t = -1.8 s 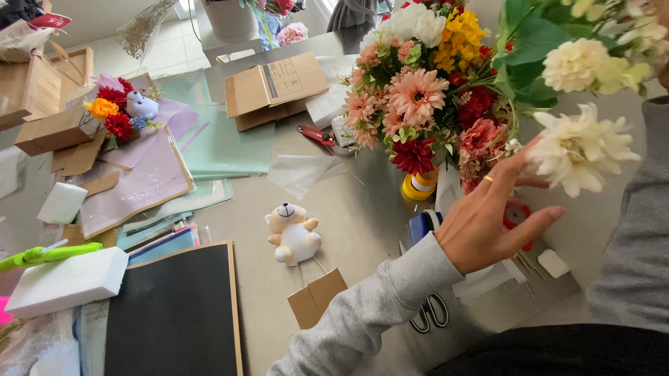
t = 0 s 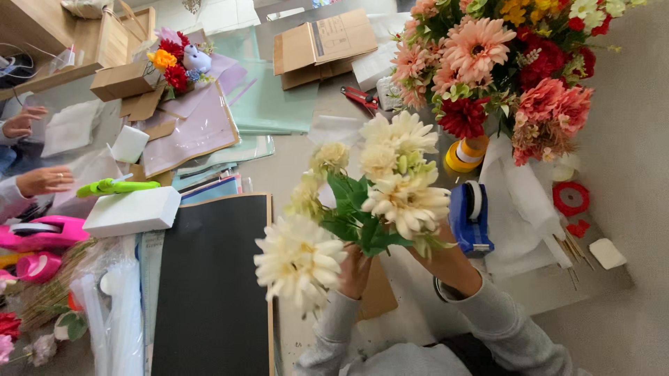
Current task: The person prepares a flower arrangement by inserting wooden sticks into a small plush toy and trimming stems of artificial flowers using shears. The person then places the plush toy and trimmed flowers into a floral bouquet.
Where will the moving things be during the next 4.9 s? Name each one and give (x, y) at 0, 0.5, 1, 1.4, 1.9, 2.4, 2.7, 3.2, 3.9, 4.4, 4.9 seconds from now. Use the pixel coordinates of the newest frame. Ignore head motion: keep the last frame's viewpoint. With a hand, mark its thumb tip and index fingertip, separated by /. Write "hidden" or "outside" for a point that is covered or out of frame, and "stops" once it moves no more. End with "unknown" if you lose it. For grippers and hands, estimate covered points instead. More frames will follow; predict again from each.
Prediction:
cream artificial flower bunch: (353, 214) (318, 188) (321, 219) (310, 214) (337, 190) (347, 224) (292, 209) (272, 208) (270, 192) (262, 192) (270, 193)
white wrapping sheet: (517, 209) (517, 209) (517, 209) (517, 209) (517, 209) (517, 209) (517, 209) (517, 209) (517, 209) (667, 171) (621, 182)
left hand: (365, 239)/(371, 234) (368, 247)/(379, 239) (364, 245)/(372, 235) (356, 242)/(368, 240) (366, 244)/(377, 243) (363, 268)/(386, 281) (341, 256)/(335, 245) (313, 272)/(313, 271) (305, 259)/(307, 259) (297, 264)/(298, 260) (306, 266)/(308, 264)
right hand: (396, 239)/(398, 210) (378, 243)/(384, 230) (408, 275)/(423, 264) (383, 243)/(381, 238) (394, 235)/(389, 231) (429, 244)/(404, 237) (376, 256)/(370, 247) (456, 281)/(463, 281) (505, 240)/(568, 207) (629, 193)/(642, 169) (570, 222)/(577, 195)

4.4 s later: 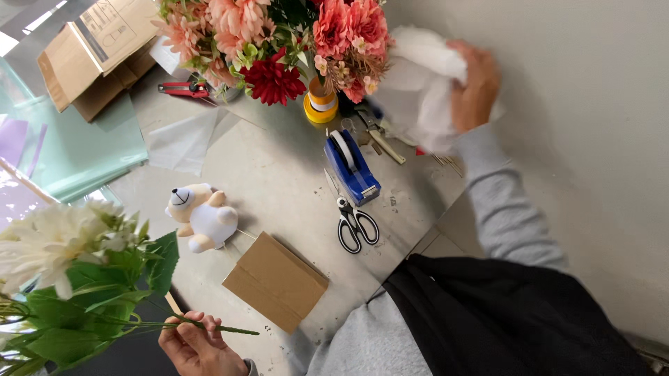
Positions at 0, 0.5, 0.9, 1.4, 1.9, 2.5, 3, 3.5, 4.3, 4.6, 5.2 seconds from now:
cream artificial flower bunch: (78, 287) (93, 280) (129, 257) (135, 245) (138, 241) (167, 217) (193, 213) (237, 220) (235, 206) (230, 209) (217, 217)
white wrapping sheet: (426, 86) (429, 82) (347, 153) stops
cream-handled pruning shears: (382, 141) (382, 141) (382, 141) (403, 147) (320, 252) (284, 292) (286, 291) (290, 289) (288, 294) (279, 294) (287, 289)
left hand: (181, 330)/(182, 324) (195, 324)/(198, 319) (222, 318)/(216, 309) (209, 322)/(212, 310) (212, 317)/(222, 298) (223, 318)/(226, 313) (237, 305)/(249, 293) (258, 313)/(253, 295) (253, 313)/(246, 294) (247, 312)/(242, 293) (251, 307)/(245, 291)
right hand: (454, 79)/(452, 53) (426, 125)/(419, 99) (386, 151)/(394, 149) (410, 157)/(411, 159) (353, 277)/(336, 273) (293, 310)/(277, 272) (292, 309)/(273, 277) (295, 299)/(279, 274) (299, 297)/(283, 276) (290, 303)/(278, 281) (298, 299)/(295, 286)

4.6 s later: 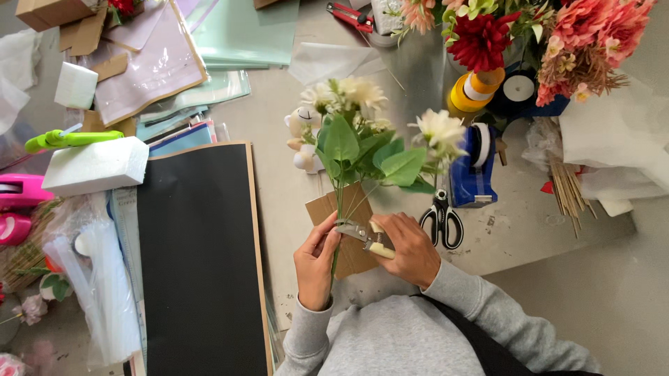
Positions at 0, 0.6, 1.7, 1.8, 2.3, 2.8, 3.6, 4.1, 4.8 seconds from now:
cream artificial flower bunch: (368, 141) (350, 142) (325, 125) (330, 127) (344, 122) (353, 133) (365, 135) (342, 119) (342, 116)
cream-handled pruning shears: (371, 238) (370, 238) (391, 225) (393, 223) (385, 223) (377, 228) (378, 233) (390, 223) (393, 216)
left hand: (336, 237)/(336, 219) (338, 234)/(337, 219) (317, 235)/(326, 216) (319, 235)/(328, 217) (330, 236)/(339, 216) (338, 233)/(346, 216) (346, 232)/(353, 218) (326, 229)/(331, 213) (330, 232)/(333, 216)
right hand: (370, 251)/(373, 227) (370, 252)/(375, 240) (378, 243)/(381, 228) (379, 243)/(383, 232) (378, 238)/(374, 214) (376, 244)/(373, 214) (376, 243)/(380, 232) (374, 232)/(372, 237) (388, 227)/(387, 189)

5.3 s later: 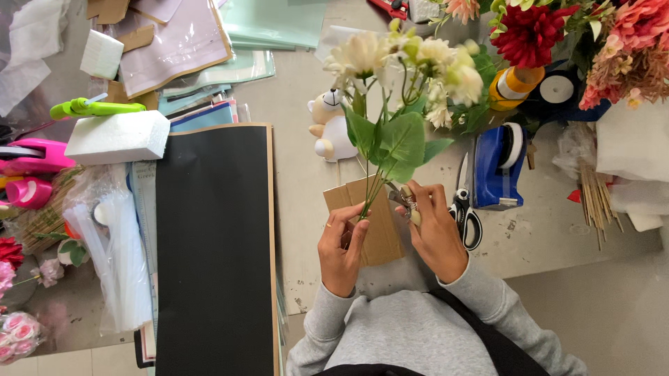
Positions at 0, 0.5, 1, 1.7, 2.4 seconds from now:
cream artificial flower bunch: (399, 104) (400, 108) (402, 127) (380, 103) (331, 97)
cream-handled pruning shears: (409, 204) (396, 211) (394, 228) (398, 226) (535, 211)
left hand: (363, 224)/(363, 210) (362, 219)/(367, 207) (371, 225)/(377, 217) (351, 217)/(355, 206) (352, 223)/(352, 205)
right hand: (415, 221)/(407, 187) (402, 226)/(392, 197) (398, 237)/(393, 220) (386, 235)/(394, 227) (521, 219)/(550, 213)

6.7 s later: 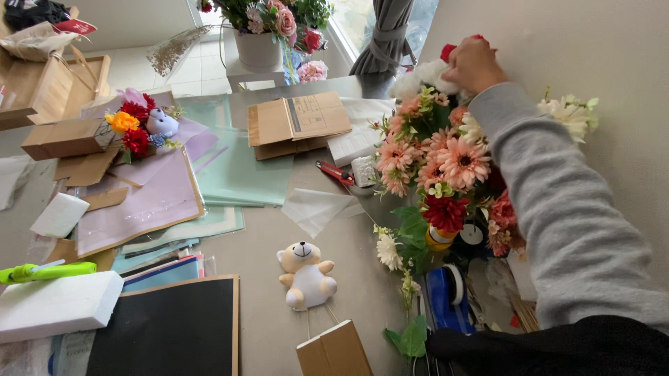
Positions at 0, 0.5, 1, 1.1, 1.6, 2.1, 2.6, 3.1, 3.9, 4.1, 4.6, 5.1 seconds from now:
white rose bunch: (429, 78) (432, 66) (436, 46) (423, 49) (403, 58) (377, 56) (365, 32) (353, 12) (275, 191) (300, 230) (292, 258) (264, 291)
red rose bunch: (455, 50) (420, 45) (371, 38) (373, 35) (358, 35) (343, 25) outside outside (345, 123) (374, 191) (375, 200) (460, 220)

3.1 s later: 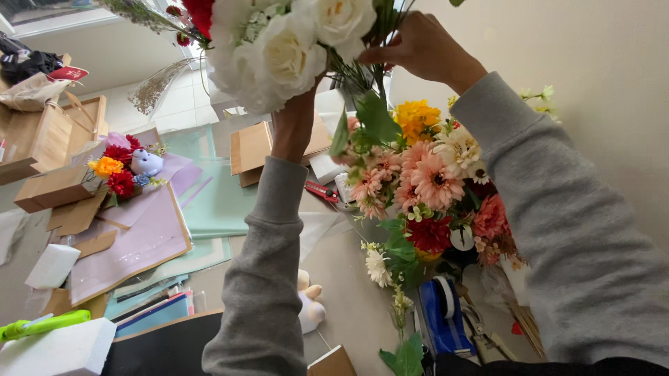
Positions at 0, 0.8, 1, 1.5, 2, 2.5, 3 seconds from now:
white rose bunch: (287, 47) (232, 228) (268, 260) (266, 287) (240, 325) outside (212, 355)
red rose bunch: (204, 16) (295, 153) (338, 213) (339, 222) (427, 232) (345, 271) (549, 205)
left hand: (325, 72)/(299, 46) (256, 257)/(259, 232) (287, 292)/(285, 270) (286, 299)/(295, 279) (246, 344)/(264, 310) outside (228, 361)/(241, 340)
right hand: (359, 62)/(363, 51) (320, 268)/(343, 243) (341, 306)/(372, 268) (370, 321)/(391, 273) (415, 307)/(387, 293) outside/(416, 322) (524, 322)/(507, 287)

